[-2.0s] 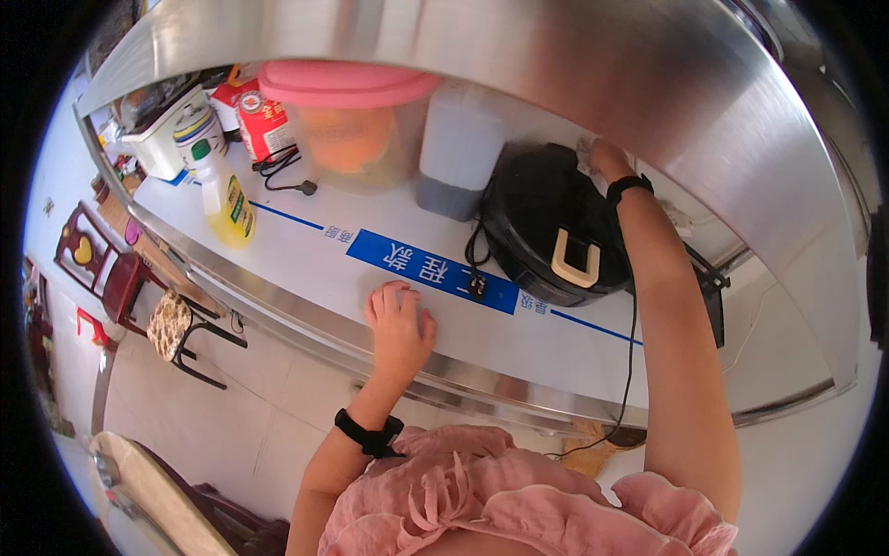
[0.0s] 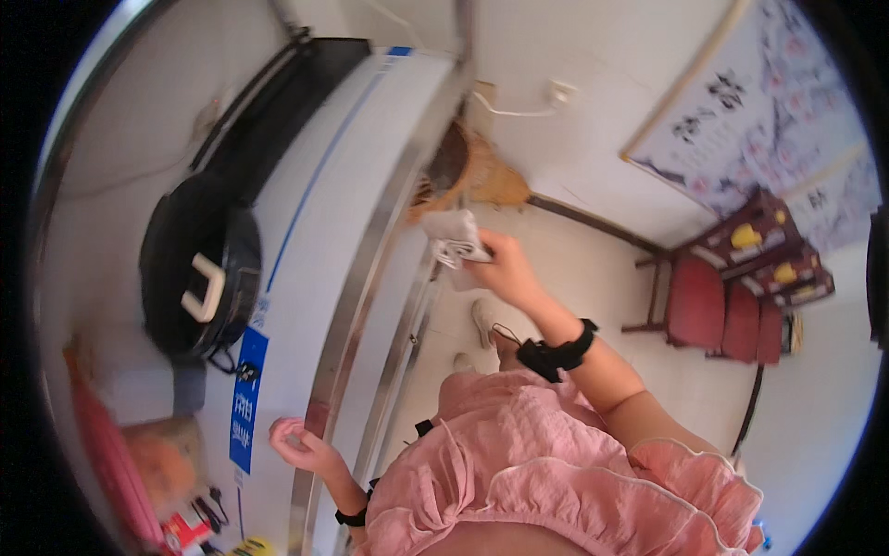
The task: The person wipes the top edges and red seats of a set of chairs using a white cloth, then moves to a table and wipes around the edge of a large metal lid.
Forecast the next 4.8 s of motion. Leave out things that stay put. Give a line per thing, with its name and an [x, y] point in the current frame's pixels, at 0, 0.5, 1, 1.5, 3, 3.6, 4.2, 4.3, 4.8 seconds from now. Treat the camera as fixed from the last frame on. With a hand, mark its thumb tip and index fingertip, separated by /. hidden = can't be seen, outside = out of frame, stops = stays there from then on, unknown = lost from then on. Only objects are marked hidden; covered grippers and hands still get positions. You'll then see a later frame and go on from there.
white cloth: [453, 242] [693, 341] [721, 373] [726, 411] [741, 404] [739, 388] [806, 312] [808, 285] [793, 233]
left hand: [293, 423]/[285, 416] [456, 334]/[469, 330] [640, 286]/[642, 281] [696, 277]/[694, 272] [773, 197]/[772, 196] [776, 192]/[779, 187] [753, 200]/[759, 198] [748, 196]/[751, 194] [729, 191]/[722, 182]
right hand: [471, 264]/[459, 243] [699, 340]/[696, 333] [724, 373]/[720, 370] [730, 411]/[726, 410] [746, 404]/[741, 404] [745, 390]/[740, 391] [805, 317]/[808, 315] [806, 292]/[810, 287] [796, 237]/[795, 226]

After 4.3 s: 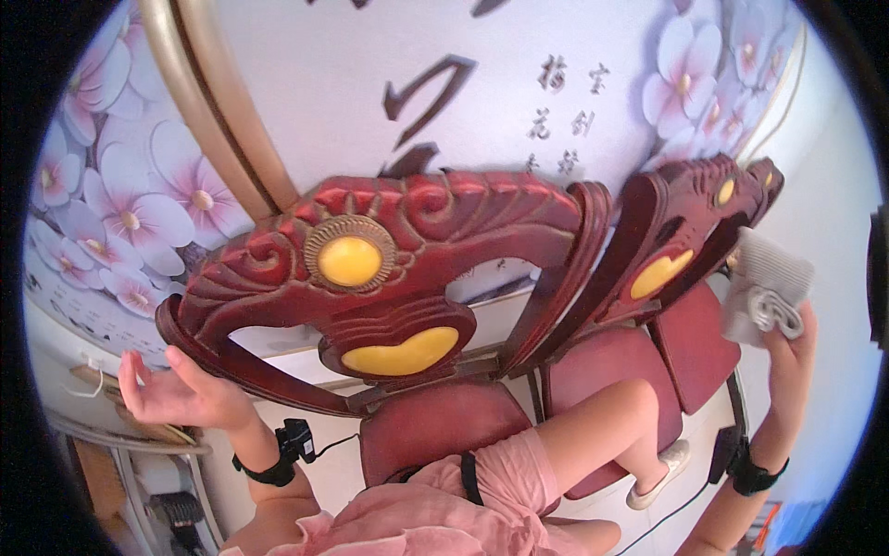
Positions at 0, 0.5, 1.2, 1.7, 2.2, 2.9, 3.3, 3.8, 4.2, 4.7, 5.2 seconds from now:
white cloth: [765, 289] [592, 196] [305, 242] [135, 327] [212, 284] [467, 263] [272, 267] [509, 276] [553, 236] [549, 262] [406, 321]
left hand: [169, 339]/[130, 353] [163, 358]/[174, 329] [174, 372]/[193, 339] [213, 362]/[227, 334] [205, 368]/[216, 340] [204, 368]/[214, 341] [200, 357]/[209, 329] [195, 363]/[197, 341] [186, 370]/[188, 349] [195, 361]/[199, 340] [194, 364]/[201, 338]
right hand: [764, 323]/[772, 289] [622, 202]/[586, 161] [365, 216]/[312, 186] [193, 322]/[189, 312] [256, 277]/[251, 261] [506, 280]/[475, 241] [327, 282]/[294, 232] [565, 299]/[545, 246] [564, 262]/[577, 219] [552, 287]/[559, 246] [436, 335]/[418, 296]

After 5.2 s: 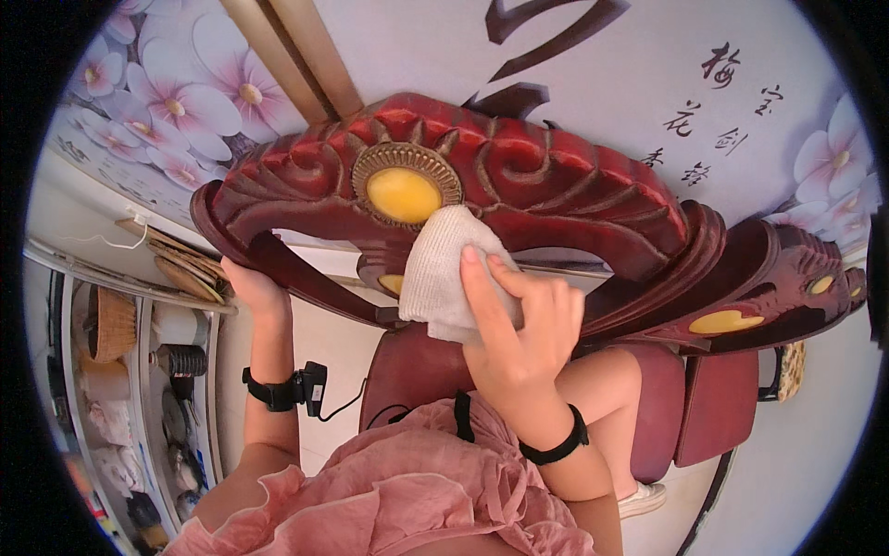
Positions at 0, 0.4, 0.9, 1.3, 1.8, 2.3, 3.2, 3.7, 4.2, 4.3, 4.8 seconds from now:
white cloth: [449, 271] [422, 268] [207, 233] [307, 269] [221, 241] [462, 344] [602, 403] [592, 553] outside outside outside
left hand: [228, 242]/[242, 217] [231, 236]/[247, 210] [235, 248]/[255, 215] [237, 243]/[264, 221] [248, 237]/[270, 212] [246, 227]/[260, 207] [343, 452]/[355, 444] [680, 474]/[688, 476] outside outside [649, 398]/[652, 401]
right hand: [478, 295]/[472, 249] [474, 300]/[449, 253] [245, 253]/[229, 221] [354, 279]/[319, 245] [253, 261]/[229, 231] [489, 358]/[466, 329] [596, 425]/[608, 396] [586, 551]/[602, 551] outside outside outside

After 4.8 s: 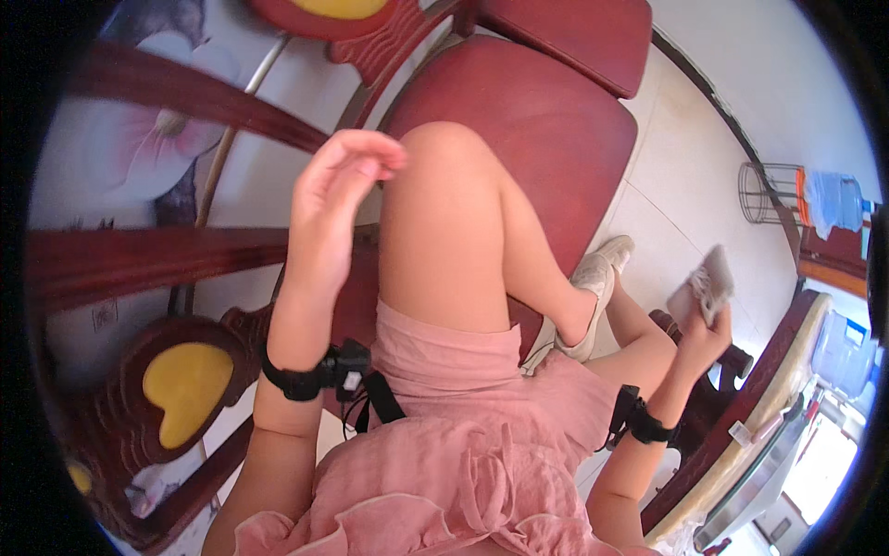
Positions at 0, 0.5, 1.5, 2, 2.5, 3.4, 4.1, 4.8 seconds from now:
white cloth: [702, 288] [595, 177] [704, 375] [657, 213] [459, 223] [592, 232] [569, 218] [543, 112]
left hand: [372, 155]/[389, 146] [392, 84]/[405, 74] [392, 193]/[402, 175] [373, 238]/[376, 233] [375, 236]/[383, 225] outside [411, 211]/[411, 210] [403, 244]/[399, 244]
right hand: [700, 299]/[709, 284] [606, 187]/[607, 174] [715, 381]/[711, 363] [654, 219]/[661, 213] [471, 218]/[474, 213] [610, 228]/[600, 217] [582, 205]/[569, 196] [529, 99]/[542, 108]

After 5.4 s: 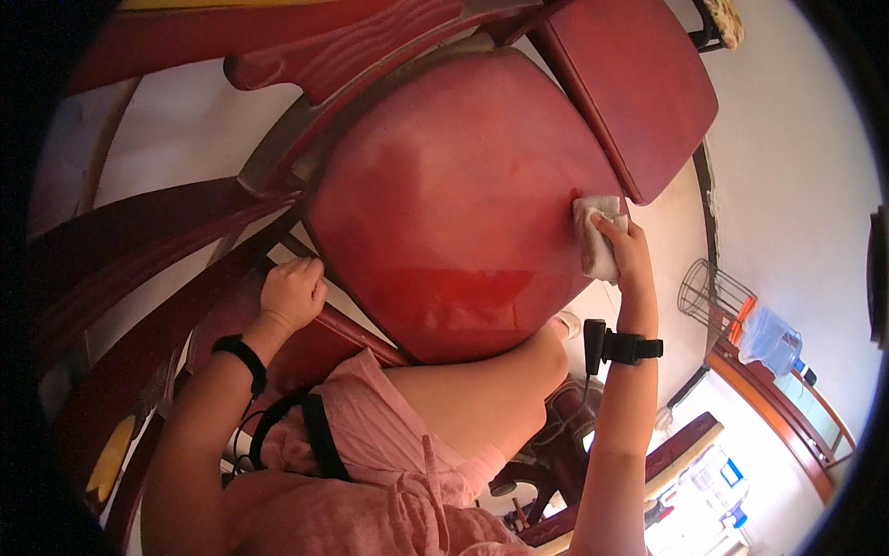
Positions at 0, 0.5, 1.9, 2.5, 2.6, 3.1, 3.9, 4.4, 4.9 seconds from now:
white cloth: [599, 234] [554, 191] [450, 170] [432, 178] [459, 169] [470, 224] [486, 244] [479, 273] [388, 255]
right hand: [596, 216]/[606, 204] [546, 179]/[553, 184] [446, 150]/[468, 156] [428, 166]/[447, 163] [453, 157]/[473, 159] [468, 205]/[485, 203] [476, 230]/[486, 215] [472, 265]/[477, 248] [385, 251]/[396, 236]

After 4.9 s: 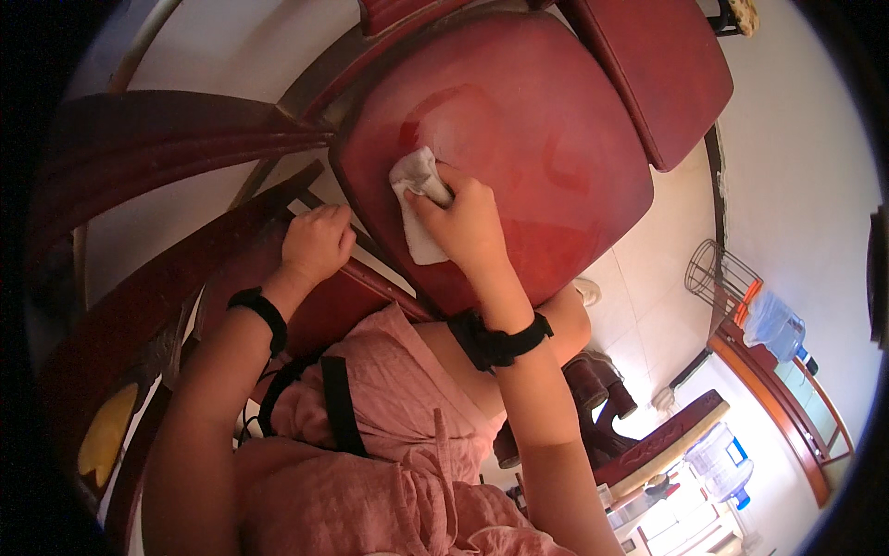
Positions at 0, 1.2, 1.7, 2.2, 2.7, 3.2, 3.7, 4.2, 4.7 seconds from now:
white cloth: [421, 202] [557, 244] [535, 216] [575, 248] [600, 229] [453, 208] [476, 210] [518, 45] [598, 154]
right hand: [419, 197]/[429, 183] [556, 231]/[553, 228] [530, 205]/[536, 200] [573, 232]/[573, 230] [601, 214]/[606, 214] [459, 202]/[467, 184] [481, 197]/[492, 184] [515, 64]/[532, 56] [602, 142]/[604, 133]

